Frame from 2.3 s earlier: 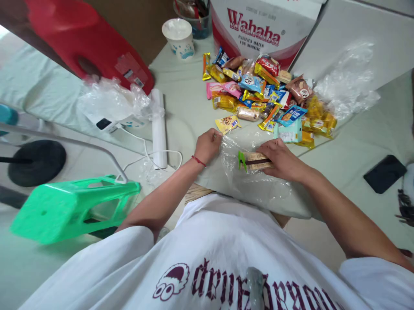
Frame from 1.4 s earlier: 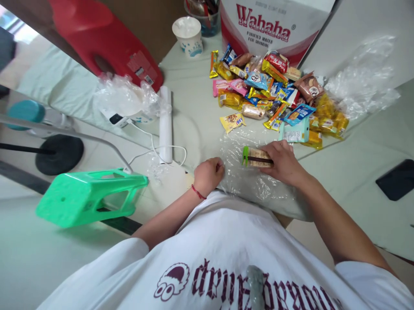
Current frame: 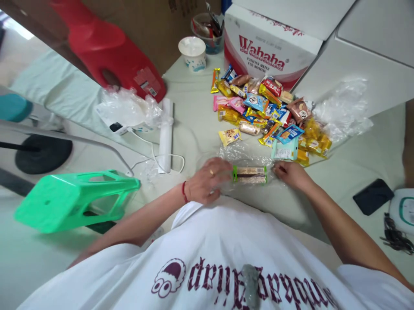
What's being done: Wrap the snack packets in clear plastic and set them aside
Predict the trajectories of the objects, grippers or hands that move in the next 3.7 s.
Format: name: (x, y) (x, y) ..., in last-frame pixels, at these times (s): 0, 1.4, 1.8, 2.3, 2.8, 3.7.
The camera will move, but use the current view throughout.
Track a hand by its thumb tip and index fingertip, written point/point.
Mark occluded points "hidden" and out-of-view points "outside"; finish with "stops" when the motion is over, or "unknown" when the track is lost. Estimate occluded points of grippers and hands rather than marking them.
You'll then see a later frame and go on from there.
green-edged cracker packet: (250, 175) (252, 171) (251, 174) (242, 170) (253, 169) (256, 167)
clear plastic wrap sheet: (249, 164) (246, 157) (246, 165) (242, 168) (256, 169) (255, 172)
left hand: (219, 185)/(229, 178) (242, 167)/(248, 161) (241, 172)/(244, 172) (222, 157)/(217, 151) (247, 169)/(246, 177) (250, 184)/(257, 170)
right hand: (274, 170)/(276, 175) (260, 152)/(258, 152) (258, 165)/(254, 165) (248, 189)/(237, 179) (252, 185)/(245, 183) unknown

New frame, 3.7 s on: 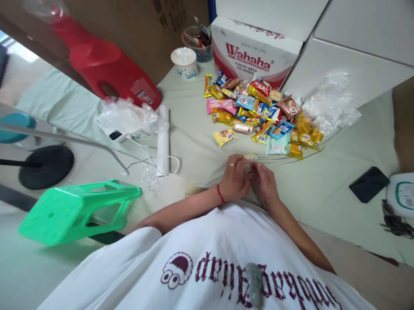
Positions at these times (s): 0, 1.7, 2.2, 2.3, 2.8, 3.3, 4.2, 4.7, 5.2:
white paper cup: (185, 64) (185, 57) (220, 107) (234, 129) (235, 135) (248, 145) hidden hidden hidden
crumpled clear plastic wrap: (184, 57) (183, 56) (224, 115) (237, 134) (264, 135) (312, 108) (319, 125) stops
clear plastic bowl: (197, 44) (197, 44) (197, 44) (197, 44) (197, 44) (197, 44) (197, 44) (195, 37) (192, 67)
bunch of brown and blue snack packets: (199, 39) (199, 39) (199, 39) (199, 39) (199, 39) (199, 39) (199, 39) (199, 35) (194, 64)
left hand: (246, 179)/(251, 165) (193, 68)/(189, 58) (219, 123)/(220, 128) (230, 144)/(231, 150) (227, 150)/(233, 142) (240, 160)/(243, 160) (221, 128)/(222, 127) (202, 55)/(203, 45) (195, 70)/(197, 72)

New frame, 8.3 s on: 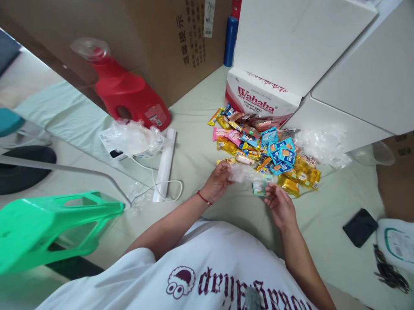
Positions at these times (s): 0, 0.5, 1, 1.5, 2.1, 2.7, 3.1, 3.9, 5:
crumpled clear plastic wrap: (246, 175) (264, 182) (253, 188) (249, 189) (244, 186) (241, 189) (241, 191) (232, 215) (252, 212)
left hand: (234, 170)/(230, 170) (240, 174)/(235, 177) (244, 176)/(238, 178) (230, 165)/(224, 169) (218, 171)/(214, 174) (222, 178)/(217, 178) (251, 212)/(244, 214) (199, 209)/(193, 202) (234, 191)/(229, 192)
right hand: (276, 186)/(268, 184) (270, 183)/(266, 183) (276, 189)/(274, 191) (285, 204)/(284, 204) (271, 204)/(269, 205) (259, 205)/(260, 207) (247, 222)/(242, 217) (267, 221)/(267, 219) (274, 216)/(274, 215)

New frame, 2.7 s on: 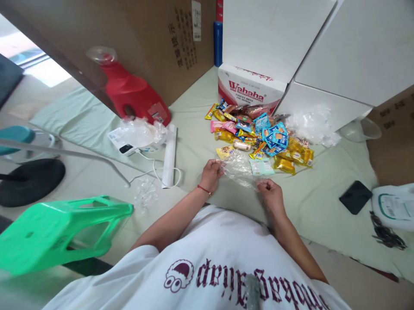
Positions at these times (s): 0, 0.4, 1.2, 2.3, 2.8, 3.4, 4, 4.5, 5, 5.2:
crumpled clear plastic wrap: (240, 171) (240, 172) (233, 193) (251, 186) (245, 188) (240, 185) (232, 179) (233, 179) (239, 183) (238, 181)
left hand: (221, 161)/(217, 162) (250, 185)/(244, 189) (203, 188)/(198, 183) (233, 170)/(229, 173) (221, 175)/(218, 177) (215, 173)/(213, 181) (212, 176)/(210, 181) (208, 178)/(205, 177) (228, 172)/(231, 166) (228, 174)/(229, 164)
right hand: (257, 181)/(259, 185) (247, 195)/(243, 193) (266, 193)/(266, 194) (270, 186)/(271, 188) (269, 190)/(273, 180) (259, 160)/(257, 149) (236, 165)/(227, 159) (228, 158)/(229, 160) (234, 145)/(230, 143) (241, 182)/(233, 176)

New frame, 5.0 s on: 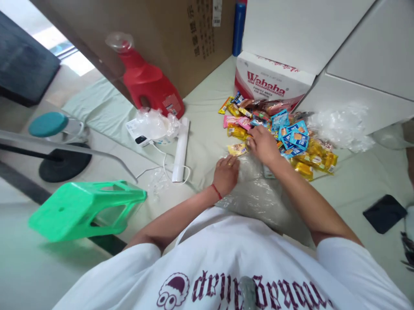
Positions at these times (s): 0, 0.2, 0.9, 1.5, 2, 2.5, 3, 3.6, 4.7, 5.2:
light blue snack packet: (259, 122) (259, 122) (256, 120) (249, 176) (252, 179) (253, 184) stops
narrow yellow-orange snack packet: (272, 151) (272, 151) (272, 151) (272, 151) (272, 151) (272, 151) (272, 151) (268, 152) (258, 179) (256, 184)
left hand: (238, 172)/(242, 166) (238, 174)/(240, 163) (240, 170)/(243, 158) (239, 169)/(245, 160) (237, 170)/(242, 160) (235, 169)/(240, 159) (229, 166)/(233, 157) (254, 192)/(262, 178) (246, 186)/(256, 182) (245, 184)/(257, 187)
right hand: (247, 144)/(243, 141) (252, 184)/(244, 176) (252, 123)/(262, 116) (258, 174)/(257, 181) (253, 189)/(251, 174) (276, 150)/(273, 146) (282, 148)/(278, 147) (276, 151)/(272, 147) (259, 194)/(256, 188) (259, 209)/(253, 208)

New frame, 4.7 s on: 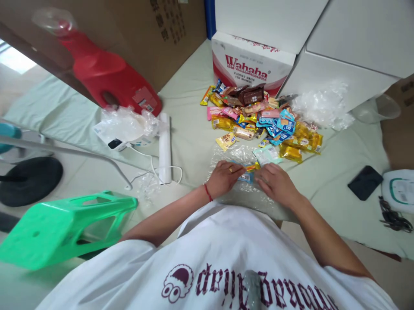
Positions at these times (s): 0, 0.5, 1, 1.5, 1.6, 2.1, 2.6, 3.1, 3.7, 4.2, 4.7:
crumpled clear plastic wrap: (243, 178) (242, 184) (236, 165) (231, 160) (232, 159) (246, 156) (247, 159) (236, 161) (235, 161) (227, 159) (235, 159)
light blue snack packet: (245, 177) (245, 177) (245, 177) (239, 173) (239, 172) (250, 168) (250, 166) (239, 160) (238, 161) (234, 161) (238, 159)
narrow yellow-orange snack packet: (250, 168) (249, 173) (242, 167) (242, 168) (242, 168) (250, 170) (251, 167) (237, 174) (235, 172) (234, 170) hidden
left hand: (239, 176)/(249, 171) (238, 175)/(250, 176) (226, 165)/(238, 160) (213, 148)/(213, 152) (203, 142)/(202, 141) (242, 169)/(243, 166) (242, 171)/(244, 168) (237, 171)/(237, 171) (231, 163)/(228, 160) (220, 160)/(215, 161) (231, 161)/(230, 163)
right hand: (253, 183)/(250, 177) (254, 197)/(249, 197) (251, 164)/(251, 167) (250, 166)/(250, 171) (250, 167)/(250, 171) (252, 157)/(253, 161) (245, 150)/(244, 151) (241, 177)/(232, 168) (242, 176)/(236, 176) (242, 172)/(234, 160) (241, 175)/(230, 173)

